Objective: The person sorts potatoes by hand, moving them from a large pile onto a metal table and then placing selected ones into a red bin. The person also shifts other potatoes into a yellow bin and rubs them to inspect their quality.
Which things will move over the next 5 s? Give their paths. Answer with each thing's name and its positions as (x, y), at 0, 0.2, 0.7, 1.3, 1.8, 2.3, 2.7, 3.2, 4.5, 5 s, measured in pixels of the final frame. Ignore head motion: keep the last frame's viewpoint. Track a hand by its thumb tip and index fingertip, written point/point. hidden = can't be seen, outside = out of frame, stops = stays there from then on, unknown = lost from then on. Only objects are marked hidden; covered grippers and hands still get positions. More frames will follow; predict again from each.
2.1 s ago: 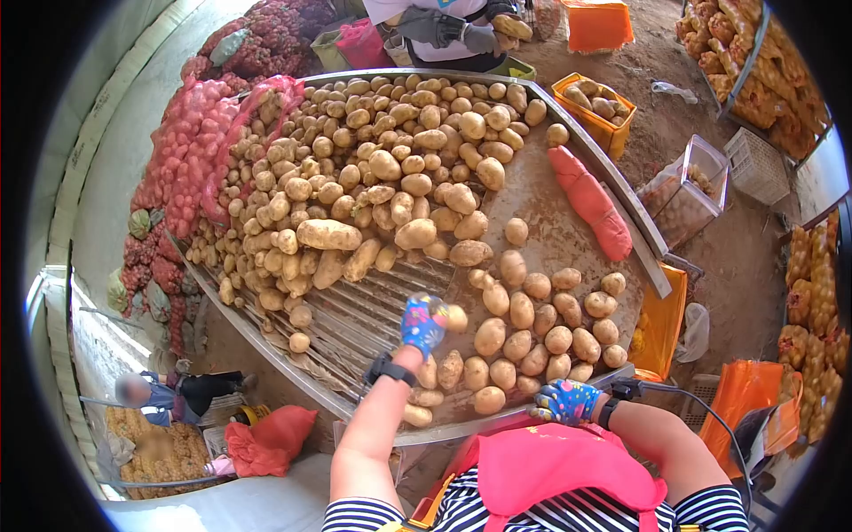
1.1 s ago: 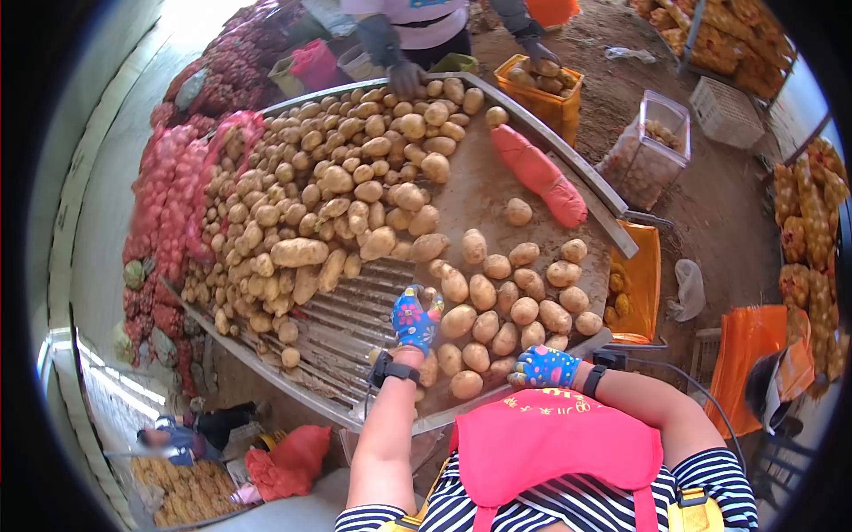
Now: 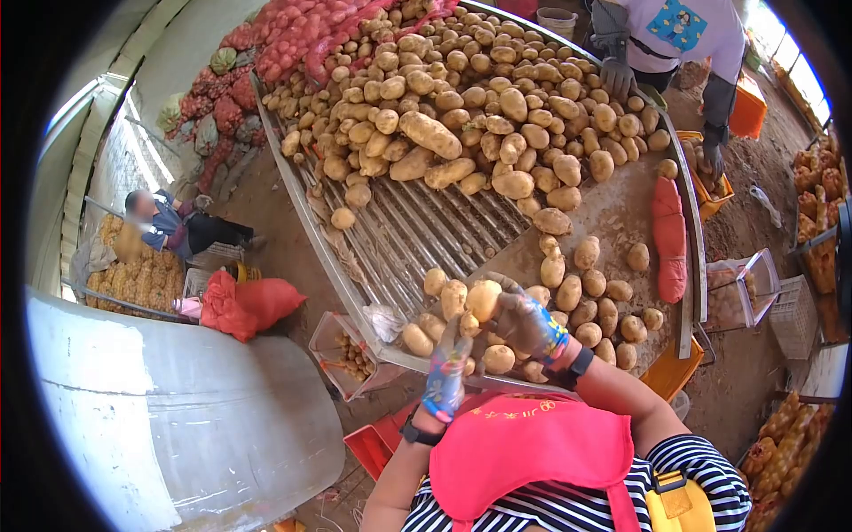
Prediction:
pale oval potato: (483, 299) (493, 316) (522, 330) (502, 338) hidden hidden hidden hidden hidden hidden
handful of small potatoes: (469, 325) (472, 332) hidden hidden (470, 360) (481, 353) (391, 416) hidden hidden hidden
batch of brown potatoes: (583, 306) (583, 306) (583, 306) (583, 306) (583, 306) (583, 306) (583, 306) (583, 306) (606, 316) (601, 314)
left hand: (467, 347)/(452, 317) (484, 333)/(473, 313) (503, 338)/(502, 326) (484, 342)/(483, 341) (462, 336)/(469, 326) (461, 333)/(489, 324) (372, 406)/(388, 399) (365, 453)/(364, 452) (490, 333)/(481, 306) (452, 340)/(451, 322)
right hand: (509, 292)/(485, 277) (519, 307)/(493, 295) (532, 307)/(510, 332) (503, 327)/(503, 320) (538, 280)/(543, 246) (489, 328)/(474, 319) (472, 348)/(470, 347) (394, 329)/(386, 301) (590, 380)/(601, 359) (611, 381)/(607, 364)

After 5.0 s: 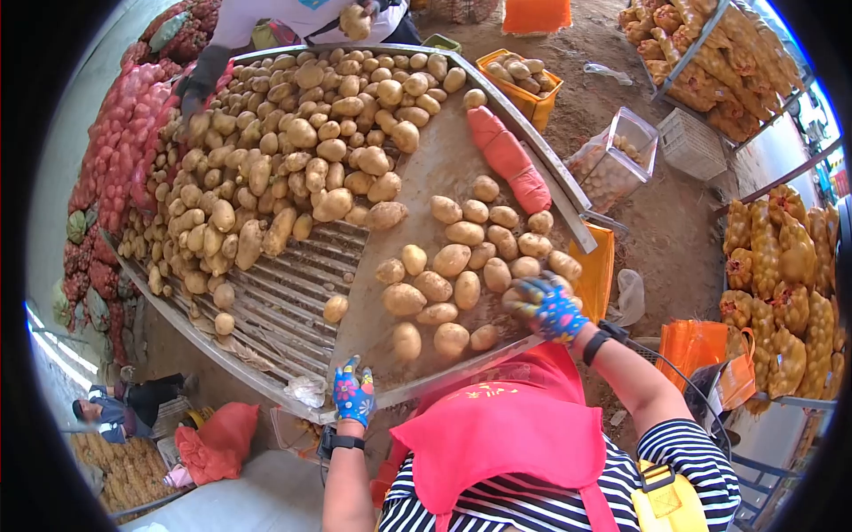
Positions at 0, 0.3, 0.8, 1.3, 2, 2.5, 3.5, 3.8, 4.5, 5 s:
batch of brown potatoes: (479, 266) (471, 267) (472, 256) (483, 253) (478, 245) (485, 266) (520, 263) (516, 267) (528, 270) (537, 243)
right hand: (527, 318)/(510, 307) (482, 349)/(466, 334) (520, 323)/(511, 303) (446, 353)/(441, 342) (477, 247)/(471, 210) (499, 251)/(506, 244) (480, 277)/(486, 253) (492, 245)/(498, 216) (466, 340)/(447, 305) (547, 284)/(542, 262)

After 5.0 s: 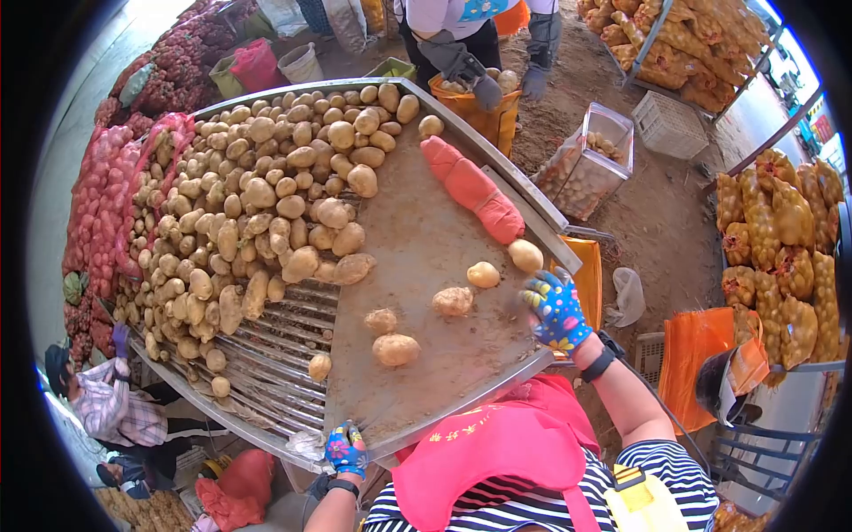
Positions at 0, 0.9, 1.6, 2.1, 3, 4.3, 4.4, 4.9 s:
left hand: (352, 430)/(348, 423) (359, 431)/(353, 424) (224, 238)/(212, 227) (239, 216)/(223, 210) (319, 305)/(294, 284) (319, 280)/(312, 261) (319, 278)/(312, 259) (287, 331)/(312, 313)
right hand: (527, 320)/(519, 297) (470, 266)/(469, 249) (247, 182)/(242, 161) (246, 191)/(240, 176) (339, 251)/(331, 226) (383, 362)/(353, 327) (392, 359)/(371, 333) (315, 263)/(309, 245)

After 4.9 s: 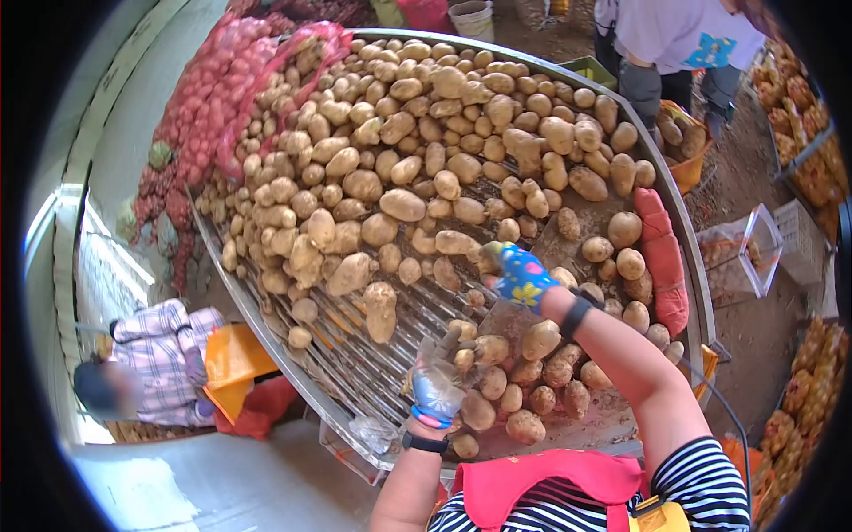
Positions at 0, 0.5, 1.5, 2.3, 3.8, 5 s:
handful of knobbly potatoes: (459, 360) (450, 384) (433, 374) (431, 371) outside hidden
left hand: (424, 342)/(459, 332) (437, 361)/(458, 342) (398, 353)/(427, 347) (397, 361)/(434, 342) outside/(397, 531) (540, 421)/(538, 394)
right hand: (485, 279)/(485, 255) (470, 321)/(463, 304) (453, 263)/(447, 228) (455, 279)/(449, 262) (492, 463)/(478, 445) (552, 400)/(534, 376)

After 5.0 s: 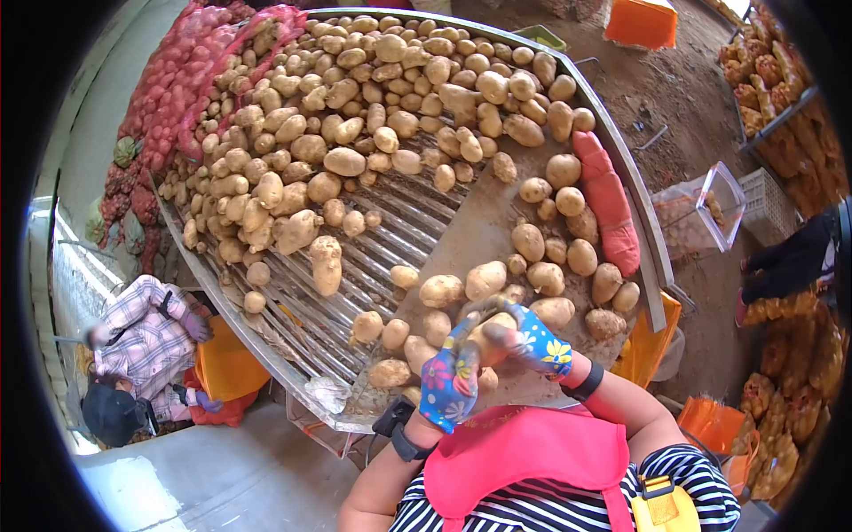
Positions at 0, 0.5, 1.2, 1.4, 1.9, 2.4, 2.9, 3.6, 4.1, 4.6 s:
smooth yellow potato: (494, 336) (478, 356) (489, 376) (485, 372) (488, 364) (488, 371) (493, 360) (467, 371) (446, 390) (440, 378)
left hand: (479, 354)/(474, 325) (456, 364)/(462, 338) (472, 377)/(477, 355) (461, 364)/(473, 348) (465, 365)/(470, 343) (461, 374)/(474, 358) (481, 388)/(473, 346) (441, 353)/(459, 348) (425, 348)/(448, 346) (426, 338)/(444, 341)
right hand: (484, 323)/(469, 305) (486, 343)/(481, 330) (488, 355)/(482, 350) (492, 348)/(482, 349) (487, 350)/(483, 346) (480, 371)/(478, 356) (505, 330)/(490, 349) (463, 361)/(464, 352) (503, 287)/(500, 263) (504, 268)/(503, 234)

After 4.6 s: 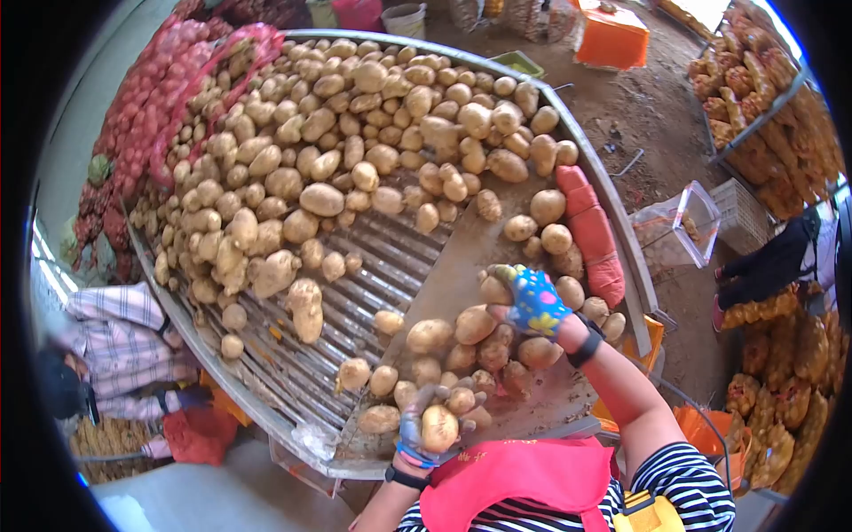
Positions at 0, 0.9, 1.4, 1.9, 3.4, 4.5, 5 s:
smooth yellow potato: (438, 427) (460, 450) (450, 444) (443, 435) (433, 414) (430, 416) (420, 423)
handful of small brown potatoes: (459, 400) (480, 420) (473, 416) (464, 410) (427, 384) (432, 387) (418, 394)
left hand: (420, 387)/(440, 390) (462, 397)/(489, 401) (446, 391)/(474, 397) (432, 398)/(453, 391) (415, 373)/(432, 360) (406, 374)/(434, 372) (397, 381)/(426, 375)
right hand: (495, 312)/(491, 276) (488, 424)/(457, 394) (489, 407)/(452, 378) (492, 330)/(482, 286) (420, 394)/(398, 372) (463, 223)/(441, 190) (484, 242)/(462, 230)

